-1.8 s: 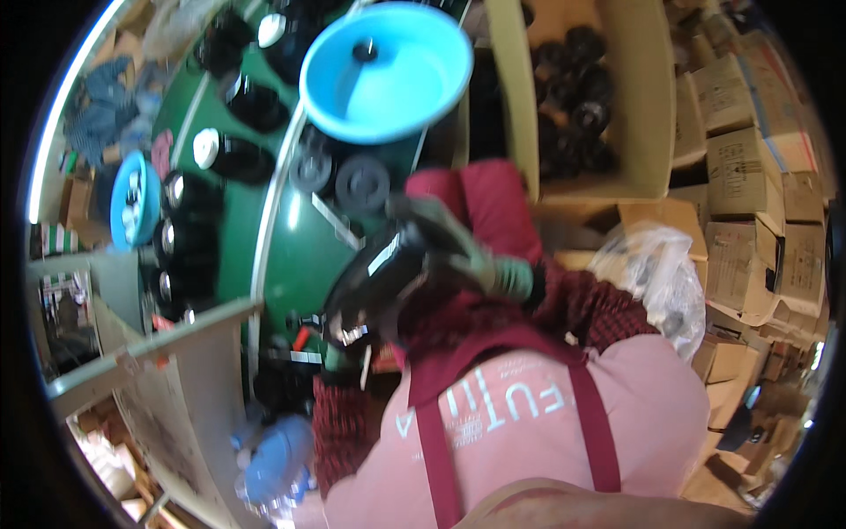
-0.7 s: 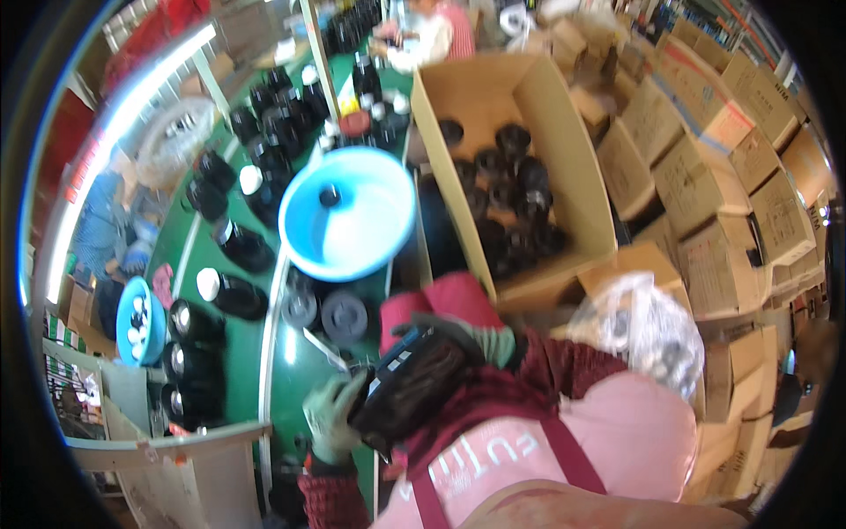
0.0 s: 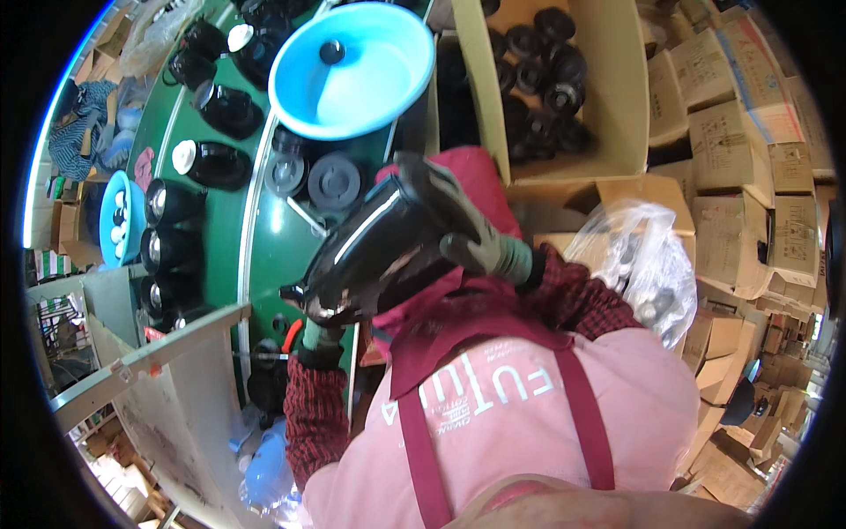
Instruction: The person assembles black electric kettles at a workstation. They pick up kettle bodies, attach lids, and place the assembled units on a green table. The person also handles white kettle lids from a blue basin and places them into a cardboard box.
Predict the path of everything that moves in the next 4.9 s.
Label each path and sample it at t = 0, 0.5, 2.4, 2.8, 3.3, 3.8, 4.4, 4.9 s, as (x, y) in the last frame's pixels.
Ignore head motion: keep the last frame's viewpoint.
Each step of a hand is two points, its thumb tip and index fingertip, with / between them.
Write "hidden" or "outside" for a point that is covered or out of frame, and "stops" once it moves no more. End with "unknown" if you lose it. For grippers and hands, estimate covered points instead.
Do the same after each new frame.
glossy black kettle: (386, 245) (422, 230) (419, 235) (437, 226) stops
metal T-handle wrench: (307, 218) (307, 218) (304, 229) (424, 184) (426, 198) (410, 210) (380, 225) (401, 231)
left hand: (355, 303)/(339, 275) (370, 245)/(346, 187) (321, 234)/(300, 233) (396, 220)/(406, 178) (410, 224)/(423, 184) (396, 137)/(402, 119) (392, 234)/(393, 228) (383, 228)/(398, 205)
right hand: (439, 247)/(419, 176) (457, 195)/(425, 184) (419, 239)/(396, 214) (469, 112)/(426, 112) (462, 143)/(442, 187) (376, 278)/(360, 267) (347, 210)/(345, 202) (396, 223)/(415, 198)

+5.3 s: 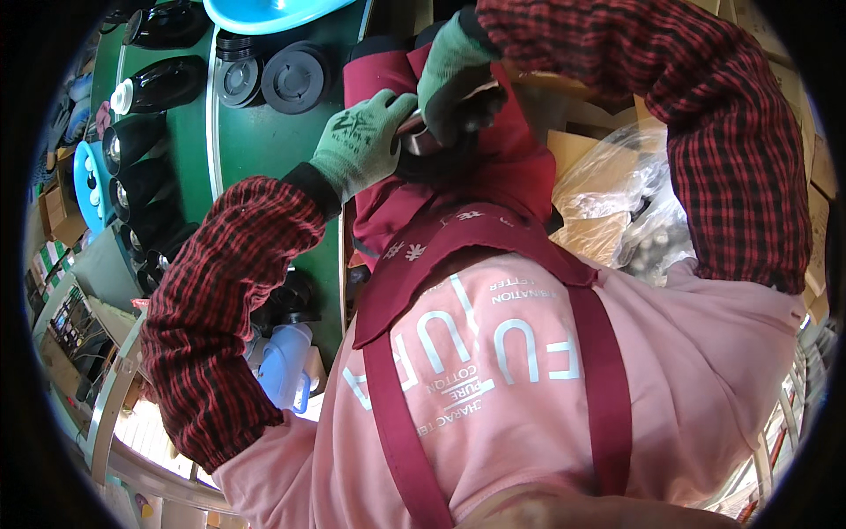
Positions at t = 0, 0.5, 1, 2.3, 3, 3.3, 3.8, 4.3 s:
glossy black kettle: (439, 148) (439, 148) (439, 148) (324, 186) (305, 177) (291, 181) (267, 186) (276, 192)
metal T-handle wrench: (423, 123) (419, 132) (428, 139) (268, 64) (270, 74) (253, 126) (282, 132) (272, 125)
left hand: (395, 133)/(416, 106) (401, 126)/(432, 109) (422, 99)/(455, 82) (259, 210)/(269, 189) (281, 204)/(249, 200) (317, 198)/(257, 200) (285, 207)/(240, 210) (290, 217)/(251, 219)
right hand: (450, 136)/(450, 124) (422, 168)/(429, 174) (398, 143)/(410, 160) (287, 91)/(309, 82) (288, 95)/(313, 71) (273, 140)/(282, 125) (279, 138)/(295, 110) outside

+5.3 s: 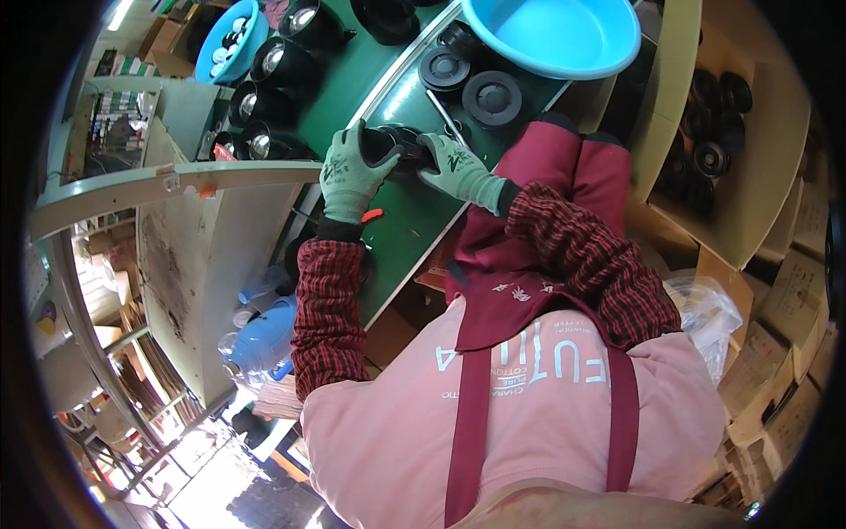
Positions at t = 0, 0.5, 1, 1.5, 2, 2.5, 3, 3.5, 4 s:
glossy black kettle: (400, 149) (391, 146) (397, 140) (400, 149) (407, 153) (394, 150) (350, 35) stops
black kettle lid: (374, 144) (375, 130) (383, 131) (388, 141) (392, 149) (353, 72) (326, 19) stops
shiny steel kettle with white top: hidden hidden hidden hidden outside outside outside outside (310, 303)
left hand: (397, 155)/(360, 122) (385, 142)/(362, 112) (380, 162)/(374, 87) (376, 166)/(397, 112) (384, 171)/(406, 128) (368, 165)/(387, 117) (282, 3)/outside (230, 8)/(215, 11) (382, 281)/(362, 265)
right hand: (422, 170)/(423, 141) (409, 157)/(412, 129) (420, 154)/(422, 126) (424, 160)/(426, 131) (432, 158)/(429, 133) (418, 150)/(412, 122) (500, 153)/(494, 133) (531, 151)/(525, 136) (510, 197)/(501, 188)

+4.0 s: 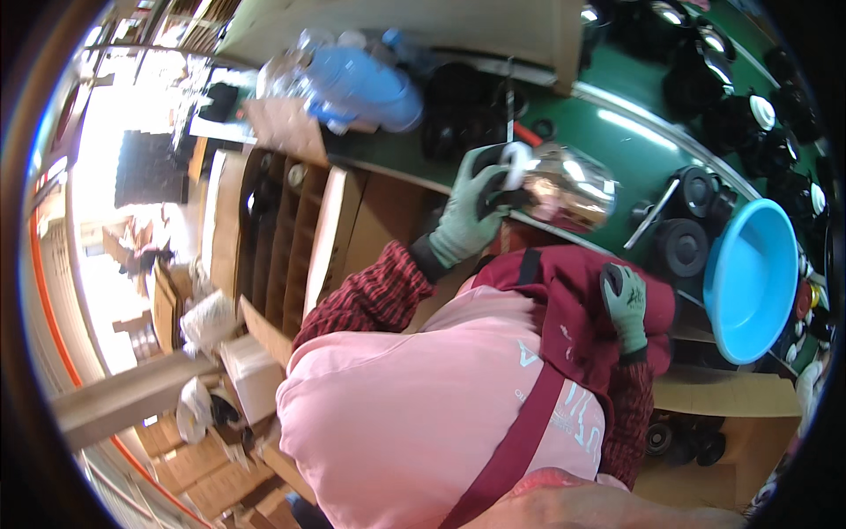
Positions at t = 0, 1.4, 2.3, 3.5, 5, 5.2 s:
short stack of black discs: hidden hidden hidden (694, 172) (736, 221) (736, 221)
left hand: (502, 195)/(516, 170) (319, 173)/(302, 165) (702, 318)/(708, 307) (676, 155)/(686, 156) (704, 185)/(711, 166) (674, 272)/(688, 267)
right hand: (604, 280)/(608, 268) (601, 258)/(606, 257) (576, 406)/(583, 405) (701, 275)/(700, 272) (691, 414)/(694, 416) (665, 401)/(650, 413)

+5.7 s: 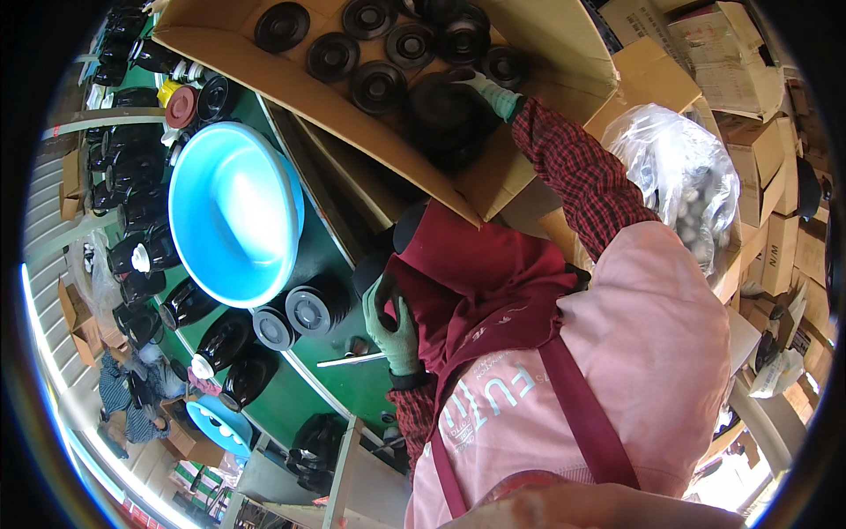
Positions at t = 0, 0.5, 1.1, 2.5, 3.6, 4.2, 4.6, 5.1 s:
stack of large black discs: (443, 108) (440, 124) (451, 124) (468, 117) (409, 313) (302, 287) (303, 313) (299, 330)
left hand: (397, 294)/(386, 277) (417, 286)/(408, 266) (425, 286)/(415, 263) (419, 278)/(408, 254) (390, 326)/(374, 316) (301, 304)/(298, 290) (303, 320)/(303, 312) (343, 361)/(321, 368)
right hand: (445, 86)/(447, 80) (450, 96)/(449, 63) (476, 112)/(457, 110) (509, 94)/(481, 97) (412, 296)/(397, 266) (304, 270)/(299, 227) (304, 286)/(304, 263) (401, 147)/(382, 138)

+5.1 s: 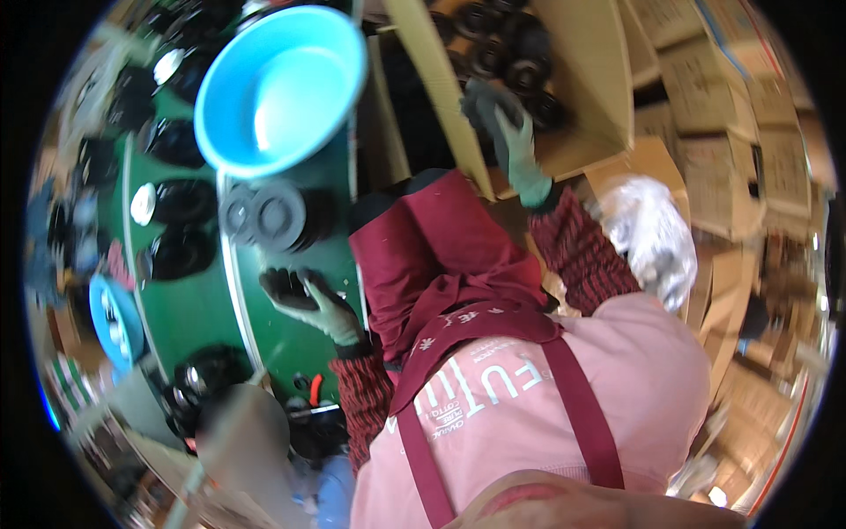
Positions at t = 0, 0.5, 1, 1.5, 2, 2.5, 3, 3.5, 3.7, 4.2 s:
stack of small black discs: hidden (464, 106) (461, 110) (461, 111) (473, 125) (459, 164) (212, 226) (228, 207) stops
small black discs: hidden hidden hidden hidden hidden hidden hidden (505, 121) (467, 109) (485, 78)
left hand: (304, 274)/(273, 274) (416, 275)/(404, 244) (413, 266)/(404, 240) (416, 268)/(406, 242) (418, 262)/(409, 237) (424, 249)/(364, 215) (198, 249)/(199, 235) (212, 229)/(213, 223) (217, 277)/(199, 278) (409, 266)/(412, 243)
right hand: (482, 110)/(470, 96) (475, 168)/(482, 150) (476, 133)/(481, 113) (468, 146)/(487, 115) (482, 154)/(500, 128) (494, 189)/(473, 162) (395, 251)/(374, 217) (509, 122)/(513, 115) (470, 108)/(501, 95) (475, 89)/(490, 64)

